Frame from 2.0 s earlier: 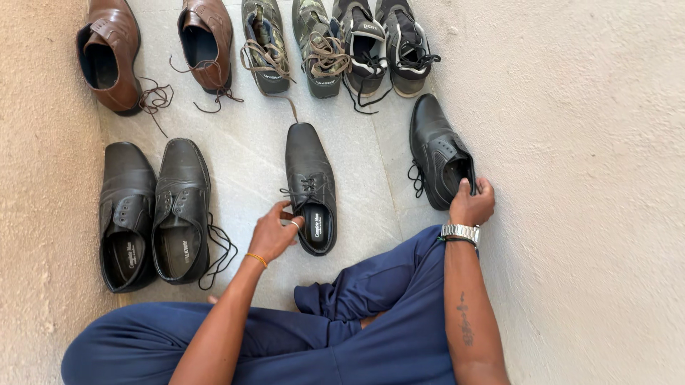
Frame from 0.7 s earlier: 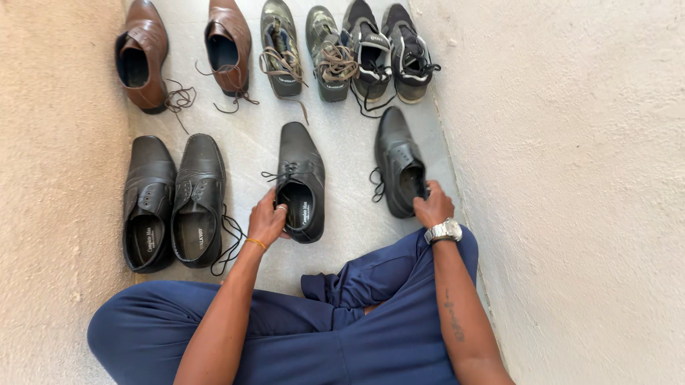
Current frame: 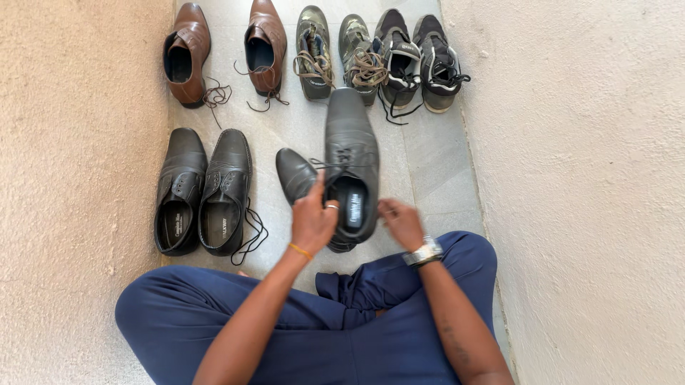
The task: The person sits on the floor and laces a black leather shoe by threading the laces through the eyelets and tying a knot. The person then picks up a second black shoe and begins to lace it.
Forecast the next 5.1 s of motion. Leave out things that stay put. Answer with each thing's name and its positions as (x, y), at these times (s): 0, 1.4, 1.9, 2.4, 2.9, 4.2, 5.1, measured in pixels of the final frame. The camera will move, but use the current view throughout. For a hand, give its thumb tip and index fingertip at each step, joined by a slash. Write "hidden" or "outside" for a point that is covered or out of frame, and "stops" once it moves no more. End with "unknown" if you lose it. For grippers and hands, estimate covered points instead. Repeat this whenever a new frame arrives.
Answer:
black leather shoe with tied laces: (351, 160) (453, 163) (449, 170) stops
black leather shoe with rounded toe: (302, 184) (302, 184) (302, 184) (312, 201) (331, 191) (319, 202) (319, 202)
black shoelace: hidden (303, 226) (303, 226) (303, 226) (303, 226) (372, 198) (310, 201)
left hand: (331, 202)/(322, 171) (450, 199)/(433, 166) (371, 208)/(368, 205) (318, 232)/(304, 225) (291, 226)/(293, 211) (270, 190)/(275, 193) (269, 175)/(278, 176)
right hand: (380, 206)/(379, 202) (488, 178)/(486, 174) (431, 176)/(428, 169) (344, 217)/(335, 196) (353, 204)/(350, 183) (422, 161)/(415, 168) (346, 233)/(348, 233)

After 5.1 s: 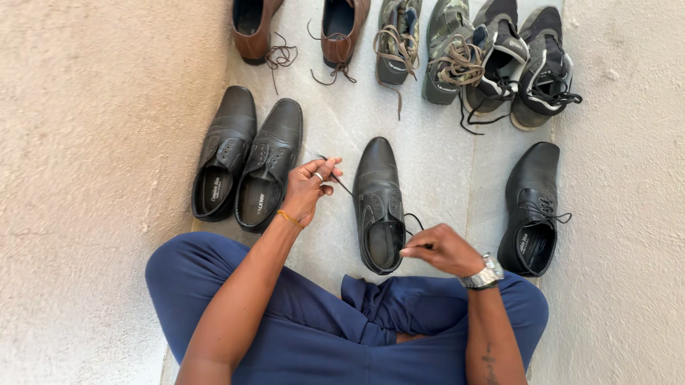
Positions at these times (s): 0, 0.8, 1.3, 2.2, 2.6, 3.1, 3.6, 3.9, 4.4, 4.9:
black shoelace: (369, 203) (362, 172) (402, 182) (411, 170) (415, 167) (411, 171) stops
left hand: (331, 162)/(339, 163) (243, 139)/(250, 143) (303, 152)/(310, 147) (378, 187)/(376, 186) (361, 197)/(370, 193) (362, 204)/(365, 197) (360, 201)/(364, 197) (363, 200)/(363, 194) (363, 201)/(364, 200) (357, 197)/(358, 197)
right hand: (403, 254)/(405, 253) (466, 198)/(463, 200) (493, 186)/(488, 192) (383, 190)/(382, 182) (397, 177)/(396, 175) (379, 195)/(382, 192) (373, 200)/(375, 199) stops

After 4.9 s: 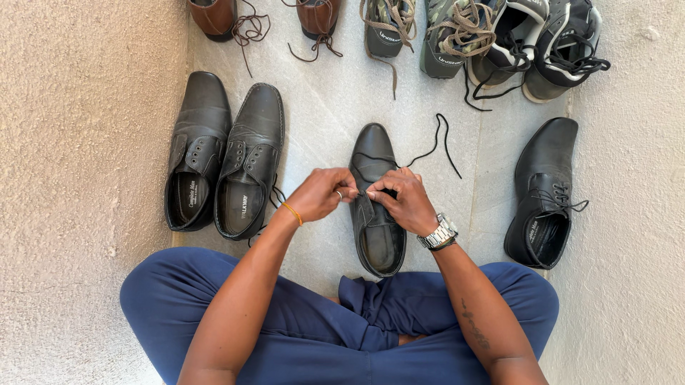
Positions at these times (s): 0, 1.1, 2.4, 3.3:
black shoelace: (410, 163) (373, 183) (382, 177) (381, 167)
left hand: (350, 192)/(351, 192) (261, 129)/(261, 133) (378, 197)/(382, 179) (375, 193)/(374, 189)
right hand: (369, 196)/(370, 193) (382, 186)/(381, 180) (384, 189)/(380, 190) (375, 215)/(392, 194)

